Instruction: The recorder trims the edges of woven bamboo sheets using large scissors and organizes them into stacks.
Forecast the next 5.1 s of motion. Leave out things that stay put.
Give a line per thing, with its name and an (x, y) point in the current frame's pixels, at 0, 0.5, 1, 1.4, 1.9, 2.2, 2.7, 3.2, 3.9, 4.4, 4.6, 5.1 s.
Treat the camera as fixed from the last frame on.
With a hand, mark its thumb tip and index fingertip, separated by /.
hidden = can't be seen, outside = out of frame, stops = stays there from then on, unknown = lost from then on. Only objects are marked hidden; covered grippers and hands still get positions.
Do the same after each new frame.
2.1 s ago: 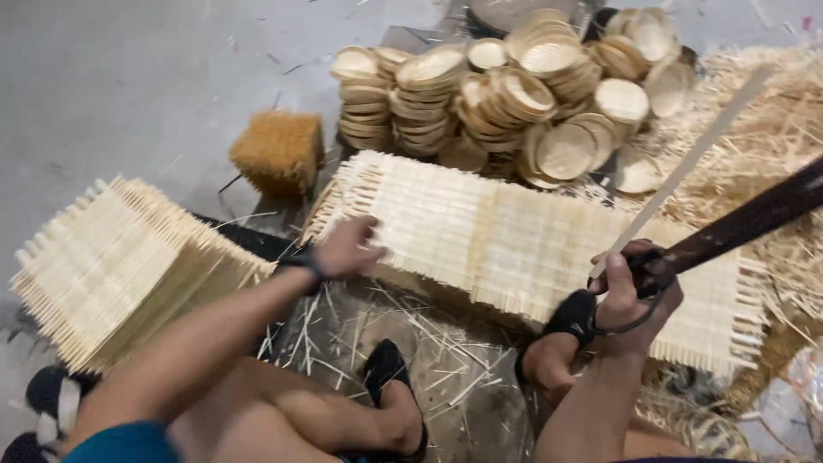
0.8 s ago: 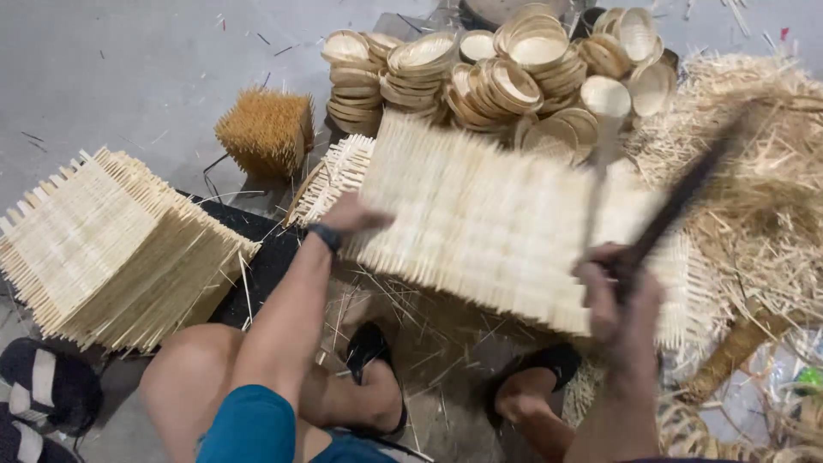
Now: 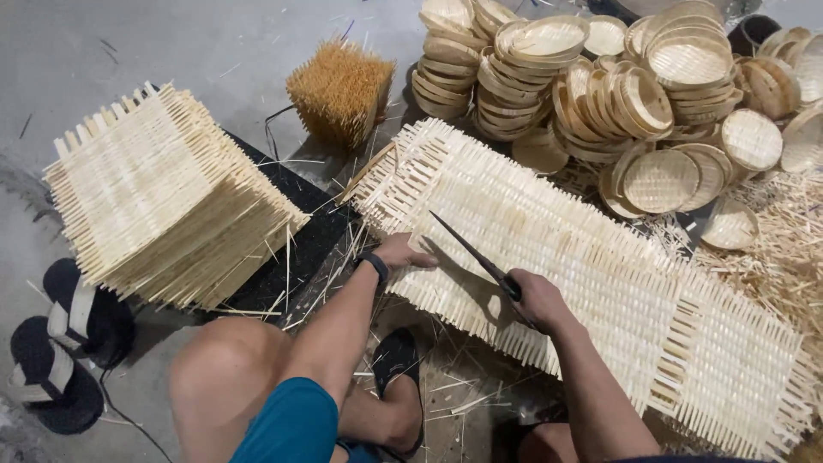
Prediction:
large black scissors: (499, 277) (601, 401) (476, 395) (476, 392) (484, 395) (482, 390) (474, 385) (460, 373) (475, 381) (483, 376) (487, 369) (491, 363)
thin bamboo measuring strip: (537, 277) (475, 271) (458, 269) (461, 267) (463, 268) (461, 268) (461, 275) (607, 342) (505, 320) (446, 307) (425, 302) (428, 311)
woven bamboo sheet: (534, 296) (533, 280) (522, 286) (530, 285) (533, 288) (530, 287) (540, 293) (540, 293) (540, 293) (518, 270) (511, 276) (511, 277)
left hand: (436, 265)/(426, 244) (438, 255)/(437, 242) (424, 255)/(426, 241) (428, 254)/(425, 247) (431, 255)/(428, 248) (429, 256)/(425, 249) (429, 268)/(433, 263) (565, 327)/(569, 321) (478, 280)/(470, 270) (480, 302)/(479, 301) (476, 309)/(475, 305) (479, 316)/(475, 315)
right hand: (508, 295)/(512, 290) (570, 410)/(567, 414) (463, 407)/(455, 415) (463, 399)/(453, 413) (468, 405)/(461, 412) (469, 396)/(464, 407) (460, 392)/(455, 412) (455, 392)/(450, 403) (460, 389)/(456, 397) (465, 389)/(468, 401) (472, 380)/(472, 389) (473, 375)/(473, 384)

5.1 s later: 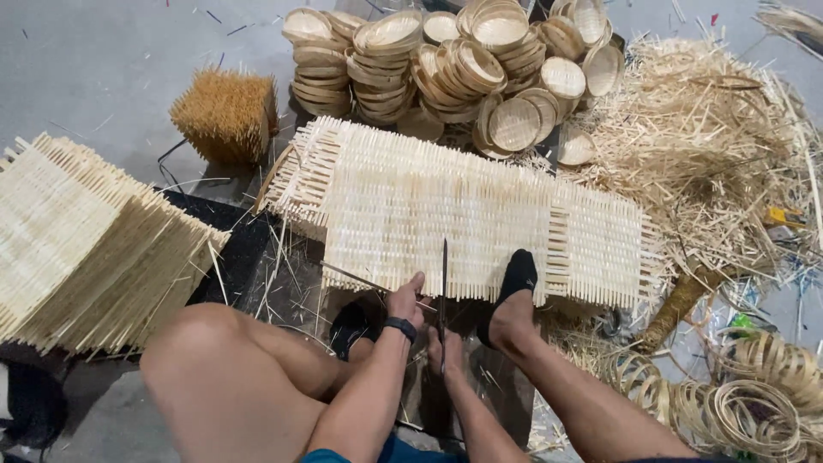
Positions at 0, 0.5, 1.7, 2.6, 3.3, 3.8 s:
large black scissors: (442, 313) (448, 296) (452, 284) (453, 243) (459, 233) hidden
thin bamboo measuring strip: (375, 286) (374, 287) (385, 282) (387, 278) (390, 281) (404, 262)
woven bamboo sheet: (437, 234) (434, 235) (451, 238) (452, 231) (514, 245) (514, 245)
square woven bamboo piece: hidden hidden hidden (409, 220) (413, 228) (451, 197)
left hand: (420, 275)/(418, 277) (415, 274)/(414, 277) (421, 270)/(419, 274) (422, 266)/(420, 271) (421, 264)/(423, 266) (456, 258)/(458, 267)
right hand: (430, 327)/(433, 337) (431, 313)/(424, 314) (435, 308)/(435, 315) (441, 275)/(436, 284) (444, 254)/(446, 269) (421, 345)/(427, 330)

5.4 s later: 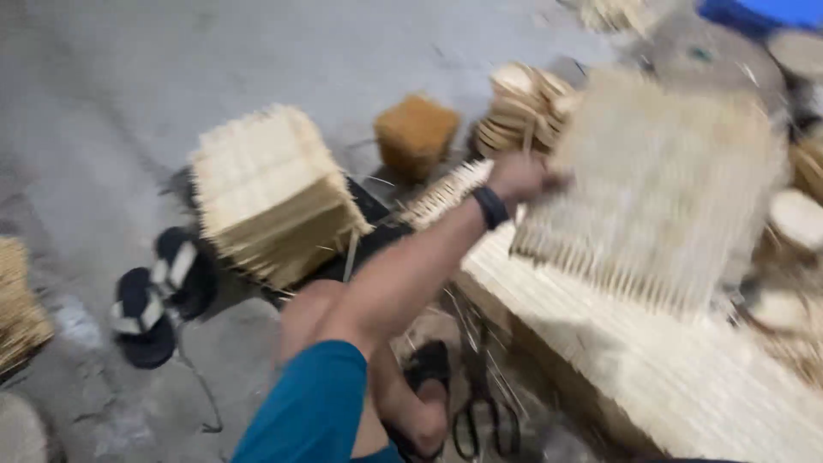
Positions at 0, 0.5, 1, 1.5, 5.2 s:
thin bamboo measuring strip: (527, 144) (236, 197) (266, 236) (516, 312) hidden
woven bamboo sheet: (653, 195) (212, 134) (251, 163) hidden hidden
square woven bamboo piece: (656, 186) (216, 130) (252, 159) (239, 181) (239, 181)
long woven bamboo sheet: (669, 341) (669, 341) (669, 341) (669, 341) (556, 273)
left hand: (561, 177)/(541, 177) (245, 169)/(250, 169) (275, 204)/(283, 214) (500, 330)/(503, 352) (445, 250)/(430, 243)

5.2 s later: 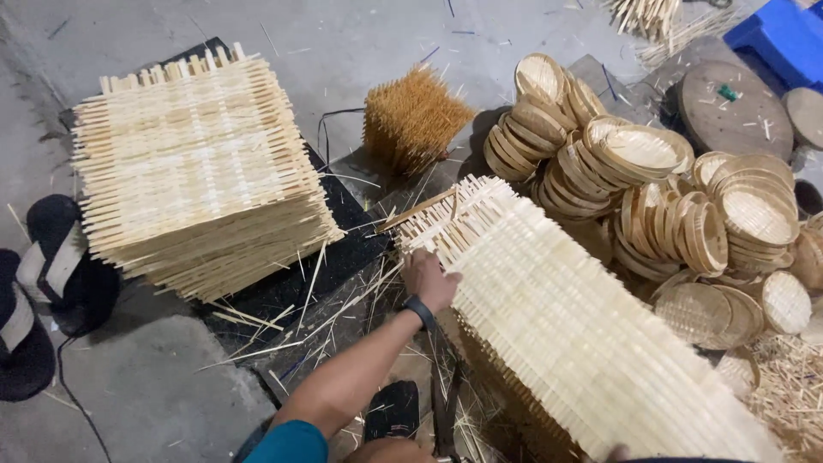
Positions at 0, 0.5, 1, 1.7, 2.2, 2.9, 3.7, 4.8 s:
large black scissors: (445, 418) (445, 418) (445, 418) (445, 418) (445, 418) (445, 418) (448, 416) (502, 391)
thin bamboo measuring strip: hidden hidden hidden outside (603, 367) (508, 301) (492, 293) (497, 304)
long woven bamboo sheet: (585, 334) (567, 330) (566, 336) (593, 365) (611, 351) (604, 353) (586, 347) (612, 389)
left hand: (455, 274)/(437, 261) (457, 274)/(424, 252) (468, 271)/(451, 263) (496, 283)/(482, 277) (498, 275)/(495, 270) (494, 289)/(488, 266) (483, 277)/(476, 272) (481, 283)/(479, 276)

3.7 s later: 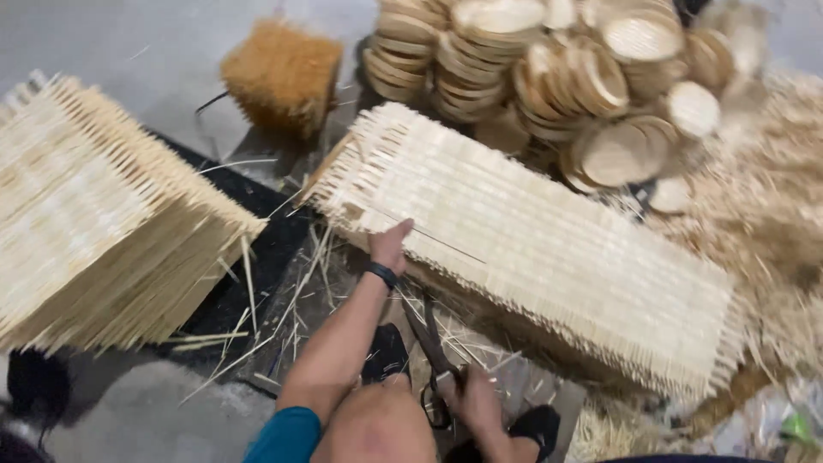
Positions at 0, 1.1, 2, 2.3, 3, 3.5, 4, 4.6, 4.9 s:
large black scissors: (437, 360) (478, 332) (484, 313) (470, 304) (489, 316) (485, 275) (504, 261) (484, 386) (491, 383)
thin bamboo measuring strip: (427, 235) (431, 244) (423, 253) (423, 253) (427, 267) (435, 271) (440, 279) (391, 246) (448, 280)
long woven bamboo sheet: (527, 251) (556, 277) (539, 278) (554, 282) (562, 296) (570, 301) (648, 337) stops
square woven bamboo piece: hidden hidden hidden hidden hidden hidden (442, 235) (426, 172) (487, 245)
left hand: (411, 224)/(406, 222) (406, 231)/(404, 225) (447, 262)/(441, 264) (447, 260)/(442, 265) (449, 274)/(445, 270) (458, 277)/(460, 274) (467, 278)/(470, 271) (427, 277)/(423, 266) (455, 328)/(446, 329)
right hand: (446, 387)/(464, 375) (469, 346)/(449, 356) (471, 322)/(451, 341) (454, 324)/(450, 339) (480, 326)/(468, 343) (478, 294)/(465, 303) (491, 270)/(483, 283) (473, 416)/(506, 408) (485, 373)/(505, 354)

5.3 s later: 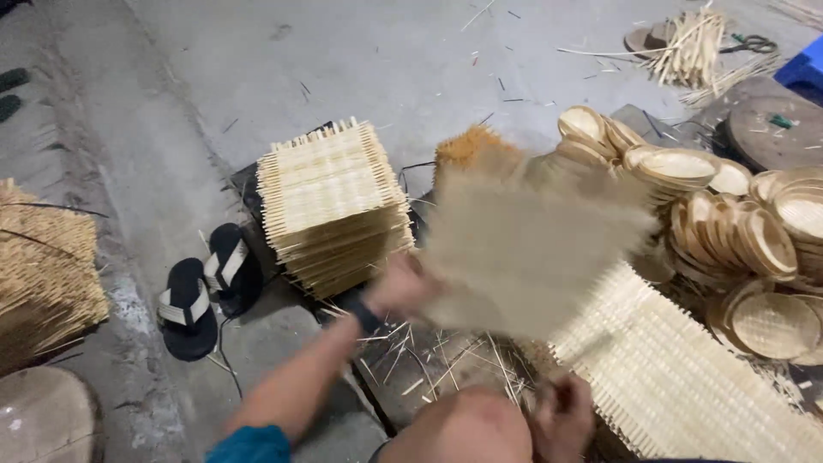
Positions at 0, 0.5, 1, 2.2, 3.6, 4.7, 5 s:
large black scissors: (549, 434) (549, 434) (549, 434) (549, 434) (549, 434) outside (542, 450)
thin bamboo measuring strip: (597, 344) (659, 383) (677, 386) outside (540, 303) stops
long woven bamboo sheet: (707, 392) (707, 392) (707, 392) (781, 411) (622, 328) (616, 333) (611, 332)
square woven bamboo piece: (530, 251) (321, 186) (337, 176) (311, 174) stops
left hand: (450, 287)/(440, 277) (283, 200)/(262, 199) (304, 190)/(263, 156) (730, 389)/(732, 374) (524, 285)/(511, 270) (526, 272)/(527, 260) (524, 270)/(502, 249)
right hand: (546, 385)/(556, 378) (602, 417)/(616, 432) (615, 430)/(631, 436) outside (576, 327)/(579, 320) outside (526, 451)/(504, 455)

